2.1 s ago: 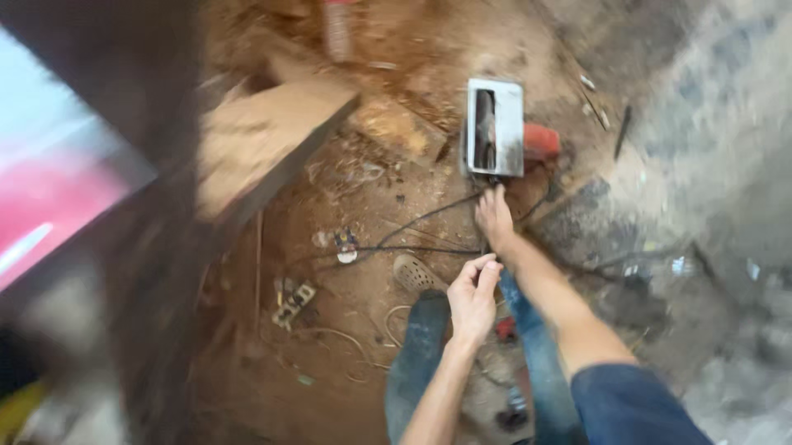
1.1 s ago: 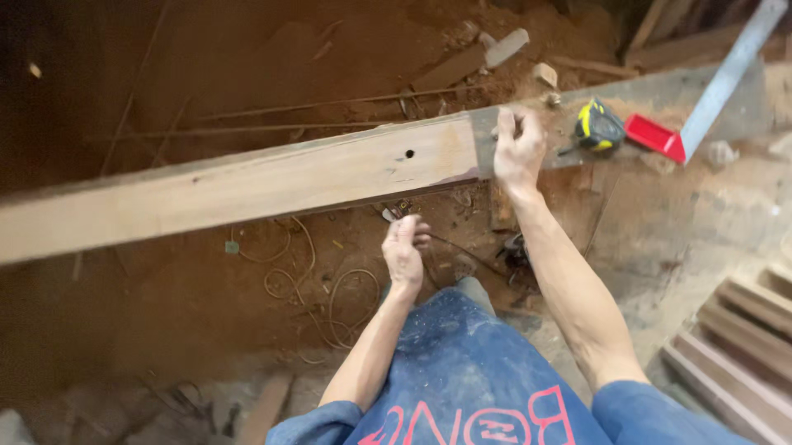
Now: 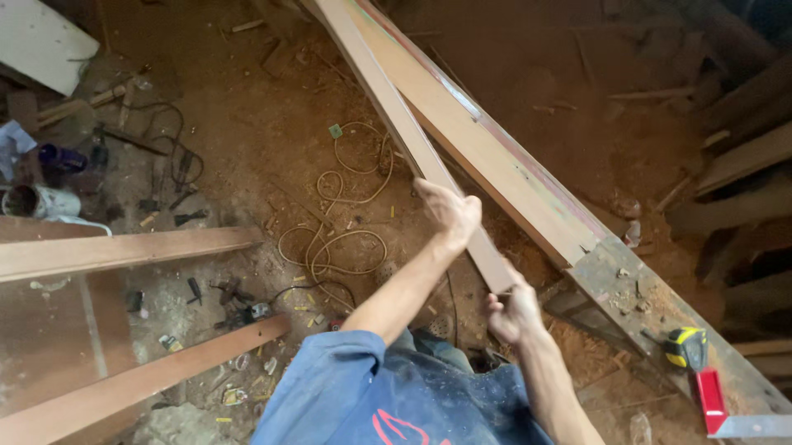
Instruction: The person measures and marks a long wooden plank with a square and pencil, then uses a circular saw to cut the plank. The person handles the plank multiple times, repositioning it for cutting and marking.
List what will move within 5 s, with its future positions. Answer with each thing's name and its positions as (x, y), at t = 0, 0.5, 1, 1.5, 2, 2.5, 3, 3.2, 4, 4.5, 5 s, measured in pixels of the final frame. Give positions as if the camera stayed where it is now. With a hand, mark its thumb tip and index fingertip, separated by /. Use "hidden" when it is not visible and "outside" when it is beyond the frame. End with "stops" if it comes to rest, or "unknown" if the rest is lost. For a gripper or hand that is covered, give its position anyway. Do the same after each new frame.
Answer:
long pale plank with a dark hole: (394, 111) (312, 104) (286, 33) (266, 65) (259, 41) outside outside (391, 3) (439, 106) (435, 92) (501, 83)
long plank with a green paint mark: (476, 142) (476, 142) (439, 129) (461, 102) (421, 133) stops
left hand: (467, 201)/(414, 180) (325, 213)/(288, 180) (259, 201)/(237, 173) (209, 191)/(195, 161) (148, 146)/(135, 120) (180, 42)/(161, 16) outside outside outside (352, 1)/outside (419, 222)/(431, 221)
right hand: (507, 269)/(494, 264) (352, 265)/(352, 280) (383, 149)/(372, 97) (434, 116)/(416, 80) (371, 74)/(384, 37) outside outside outside outside/(419, 24) outside (462, 262)/(465, 266)

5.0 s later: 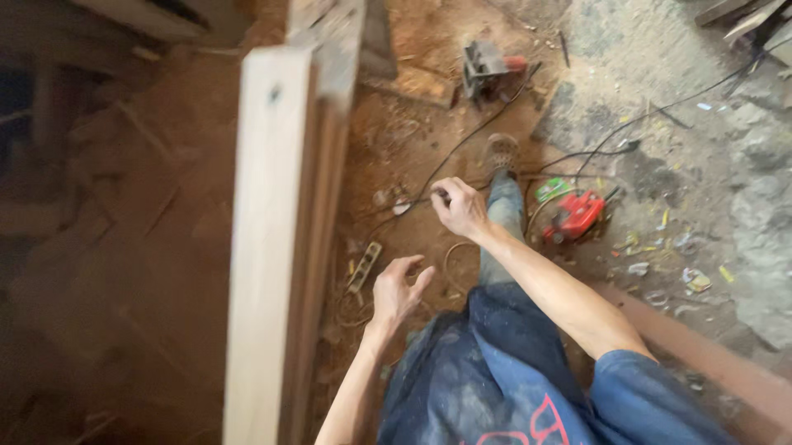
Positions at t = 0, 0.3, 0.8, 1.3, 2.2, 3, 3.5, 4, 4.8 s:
red and grey circular saw: (489, 70) (489, 70) (491, 66) (504, 56) (427, 64) (413, 1) outside outside outside
long pale plank with a dark hole: (266, 297) (266, 297) (266, 297) (266, 297) (275, 350) (243, 373) (238, 371) (255, 397) (248, 397)
left hand: (431, 268)/(420, 255) (497, 116)/(483, 115) (493, 87)/(486, 93) (482, 121)/(475, 128) (277, 140)/(220, 143) (299, 166)/(231, 158) (301, 160)/(232, 158) (304, 144)/(239, 142) (299, 149)/(237, 148)
right hand: (435, 193)/(435, 187) (494, 124)/(493, 117) (493, 118)/(490, 117) (507, 78)/(507, 74) (460, 133)/(444, 98) (407, 143)/(381, 123) (405, 137)/(376, 118) (393, 133)/(376, 114) (400, 128)/(375, 114)

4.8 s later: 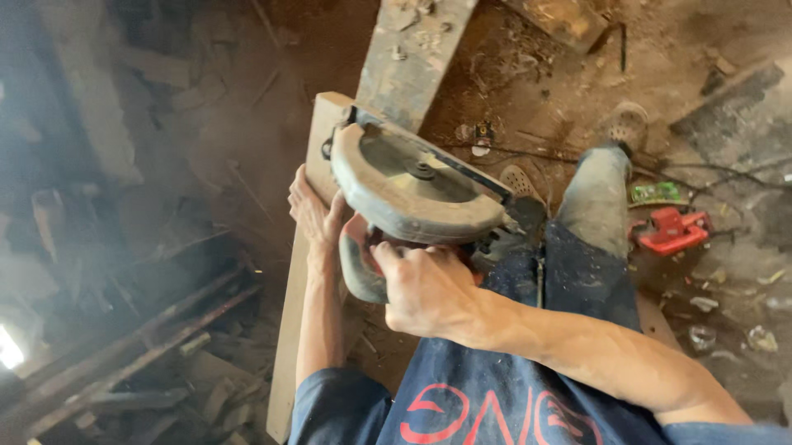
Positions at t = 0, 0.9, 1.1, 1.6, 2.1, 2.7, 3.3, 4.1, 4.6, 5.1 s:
red and grey circular saw: (415, 204) (409, 197) (410, 198) (406, 195) (400, 189) (389, 183) (383, 179) (366, 169) (362, 167) (356, 164)
long pale plank with a dark hole: (295, 303) (294, 300) (293, 301) (293, 293) (298, 290) (297, 292) (297, 296) (299, 304) (300, 311) (305, 321)
left hand: (348, 191)/(301, 166) (353, 193)/(302, 166) (353, 193)/(302, 167) (352, 189)/(302, 167) (353, 187)/(304, 167) (344, 190)/(305, 167) (339, 186)/(308, 167) (328, 182)/(307, 171) stops
right hand: (397, 290)/(387, 260) (395, 288)/(383, 255) (394, 286)/(383, 253) (390, 284)/(378, 249) (380, 279)/(374, 248) (370, 273)/(362, 241) (365, 267)/(354, 236) (349, 256)/(339, 226) (343, 253)/(335, 224) (341, 249)/(333, 222)

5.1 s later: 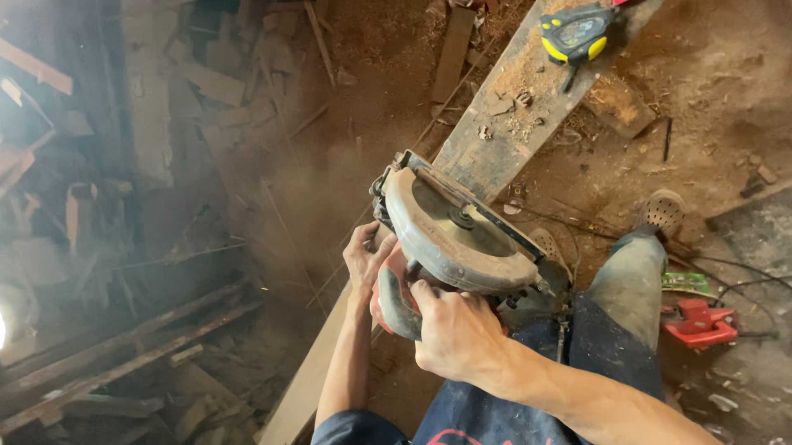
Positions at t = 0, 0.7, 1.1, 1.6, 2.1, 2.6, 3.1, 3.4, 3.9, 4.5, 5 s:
red and grey circular saw: (452, 245) (435, 237) (427, 234) (393, 246) (374, 252) (514, 309) (771, 243) (787, 149) (712, 121) (706, 127) (706, 127)
long pale plank with a dark hole: (319, 358) (313, 369) (314, 372) (330, 356) (345, 340) (355, 296) stops
left hand: (395, 235)/(378, 224) (386, 230)/(383, 226) (379, 225)/(387, 227) (361, 219)/(389, 222) (328, 225)/(361, 213) (332, 246)/(350, 235) (627, 253)/(621, 256) (692, 215)/(686, 215) (691, 184)/(686, 184) (571, 237)/(573, 239) (320, 366)/(317, 391)
right hand: (426, 329)/(419, 297) (411, 315)/(406, 286) (404, 313)/(403, 284) (385, 300)/(385, 274) (373, 299)/(367, 256) (521, 382)/(518, 332) (715, 277)/(733, 242) (719, 184)/(728, 168) (671, 163)/(674, 162) (606, 228)/(603, 219) (375, 325)/(382, 306)

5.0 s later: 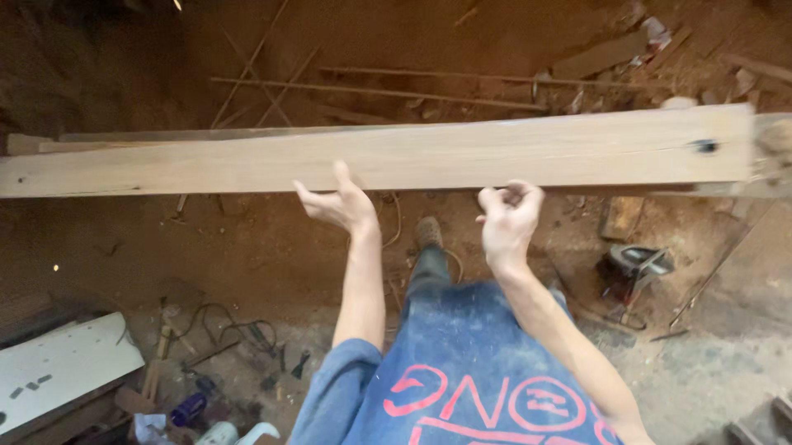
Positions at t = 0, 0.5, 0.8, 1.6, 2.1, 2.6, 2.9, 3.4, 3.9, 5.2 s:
long pale plank with a dark hole: (371, 157) (379, 160) (353, 172) (363, 206) (258, 330) (211, 437) outside outside outside outside
left hand: (341, 163)/(295, 183) (279, 134)/(219, 176) (267, 155)/(230, 197) (322, 277)/(333, 253) (314, 393)/(304, 362) outside/(300, 426) outside outside outside outside
right hand: (490, 191)/(513, 182) (479, 159)/(508, 182) (498, 172)/(499, 165) (352, 206)/(362, 129) (169, 434)/(150, 419) outside outside outside outside outside

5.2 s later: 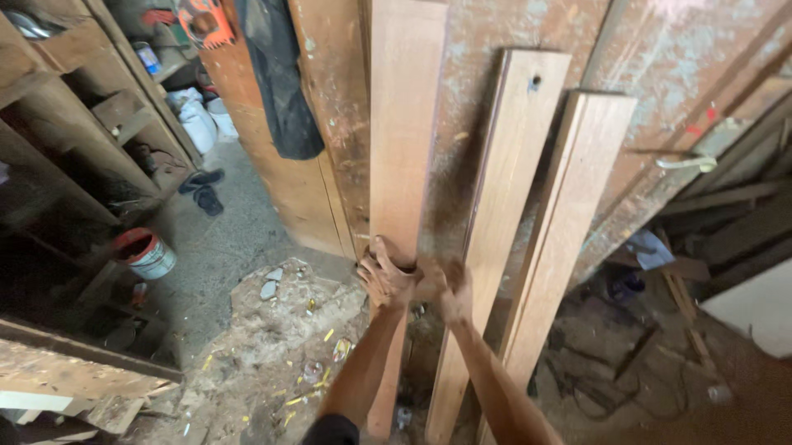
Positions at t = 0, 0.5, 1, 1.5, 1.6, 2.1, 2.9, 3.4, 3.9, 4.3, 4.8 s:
long reddish plank: (398, 198) (565, 313) outside outside outside outside outside outside outside outside outside
left hand: (419, 272)/(375, 238) (484, 396)/(465, 366) outside outside outside outside outside outside unknown
right hand: (436, 271)/(450, 257) (535, 355)/(532, 351) outside outside outside outside unknown

